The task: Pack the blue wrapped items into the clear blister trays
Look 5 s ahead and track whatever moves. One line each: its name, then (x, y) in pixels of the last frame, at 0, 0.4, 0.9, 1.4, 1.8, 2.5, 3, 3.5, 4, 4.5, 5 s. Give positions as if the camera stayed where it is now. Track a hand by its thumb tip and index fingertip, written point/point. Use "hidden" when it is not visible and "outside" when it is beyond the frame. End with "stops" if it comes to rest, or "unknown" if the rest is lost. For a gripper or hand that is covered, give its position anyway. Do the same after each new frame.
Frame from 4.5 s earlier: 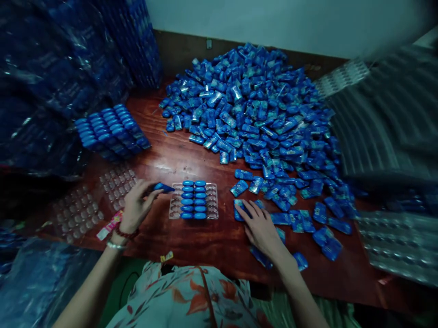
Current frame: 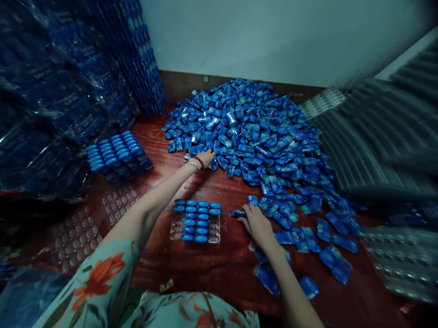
blue wrapped item: (213, 161) (160, 196) (175, 215) (178, 216) (180, 217) (180, 213) stops
blue wrapped item: (238, 213) (227, 225) (212, 220) (214, 219) (217, 220) (216, 216) stops
blue wrapped item: hidden hidden hidden hidden hidden (205, 168) (158, 217) (178, 225) (178, 218) stops
blue wrapped item: hidden (253, 207) (253, 207) (253, 207) (253, 207) (246, 212) (217, 228) (218, 226) (216, 222) stops
blue wrapped item: hidden hidden hidden hidden hidden hidden hidden hidden (249, 236) (242, 249) (165, 235)
blue wrapped item: hidden hidden hidden hidden hidden hidden hidden hidden (262, 243) (258, 241) (231, 235)
left hand: (211, 166)/(215, 158) (161, 198)/(159, 192) (170, 221)/(178, 211) (175, 221)/(185, 217) (180, 215)/(187, 208) (202, 174)/(206, 171) (154, 221)/(153, 212) (177, 232)/(187, 224) (226, 253)/(240, 243) (234, 260)/(250, 251) (160, 244)/(161, 228)
right hand: (240, 216)/(241, 212) (232, 229)/(229, 221) (221, 224)/(212, 221) (219, 222)/(214, 222) (221, 223)/(217, 213) (242, 214)/(244, 205) (226, 234)/(216, 227) (222, 232)/(213, 224) (264, 245)/(263, 231) (256, 241)/(262, 235) (235, 240)/(233, 234)

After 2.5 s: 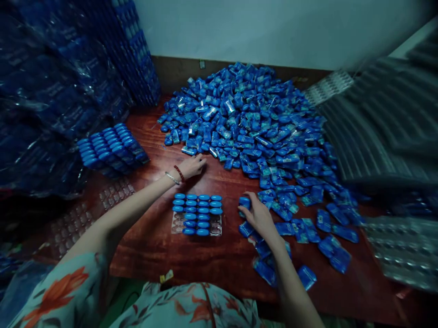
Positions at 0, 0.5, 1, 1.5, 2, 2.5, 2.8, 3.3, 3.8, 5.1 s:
blue wrapped item: (203, 160) (155, 211) (176, 219) (175, 211) stops
blue wrapped item: (245, 203) (215, 221) (216, 218) (213, 214) stops
blue wrapped item: hidden hidden hidden (248, 227) (240, 240) (162, 229) (176, 222) (174, 213) stops
blue wrapped item: hidden hidden hidden (261, 233) (257, 232) (229, 227) (219, 227) (213, 219) stops
blue wrapped item: hidden hidden hidden hidden hidden hidden hidden hidden (272, 244) (158, 237)
blue wrapped item: hidden hidden hidden hidden hidden hidden hidden hidden (274, 225) (221, 241)
left hand: (200, 167)/(203, 163) (151, 215)/(149, 206) (174, 225)/(185, 217) (224, 245)/(239, 235) (233, 251)/(248, 242) (157, 238)/(158, 222) (164, 233)/(177, 222) (166, 224)/(182, 215) (273, 263)/(274, 249) (152, 242)/(157, 232)
right hand: (241, 206)/(243, 197) (224, 226)/(214, 219) (221, 224)/(211, 217) (263, 236)/(262, 222) (255, 232)/(261, 226) (233, 231)/(231, 225) (227, 232)/(215, 227) (212, 227)/(207, 219) (273, 221)/(278, 220) (227, 245)/(222, 234)

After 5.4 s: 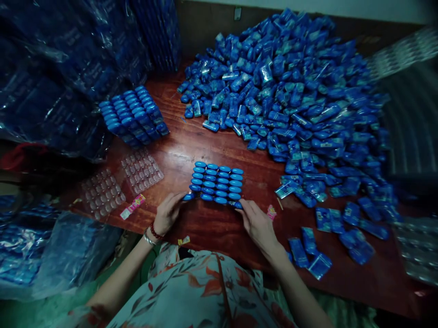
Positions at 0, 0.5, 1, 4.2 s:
clear blister tray with blue items: (216, 185) (216, 185) (215, 184) (134, 95)
stack of filled blister trays: (133, 117) (133, 117) (133, 117) (154, 125)
left hand: (181, 202)/(187, 194) (186, 202)/(199, 195) (193, 189)/(188, 175) unknown
right hand: (240, 209)/(237, 199) (238, 208)/(232, 208) (244, 191)/(248, 176) (177, 115)/(171, 119)

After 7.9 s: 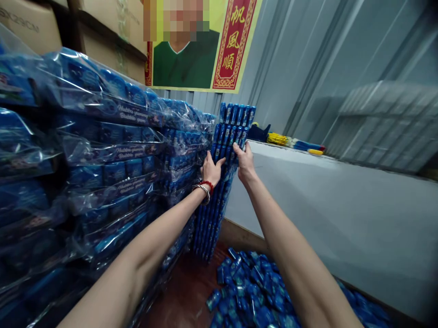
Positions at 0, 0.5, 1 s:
left hand: (223, 159)/(209, 151) (221, 173)/(202, 160) (223, 176)/(203, 163)
right hand: (235, 144)/(240, 135) (231, 157)/(239, 150) (225, 158)/(236, 151)

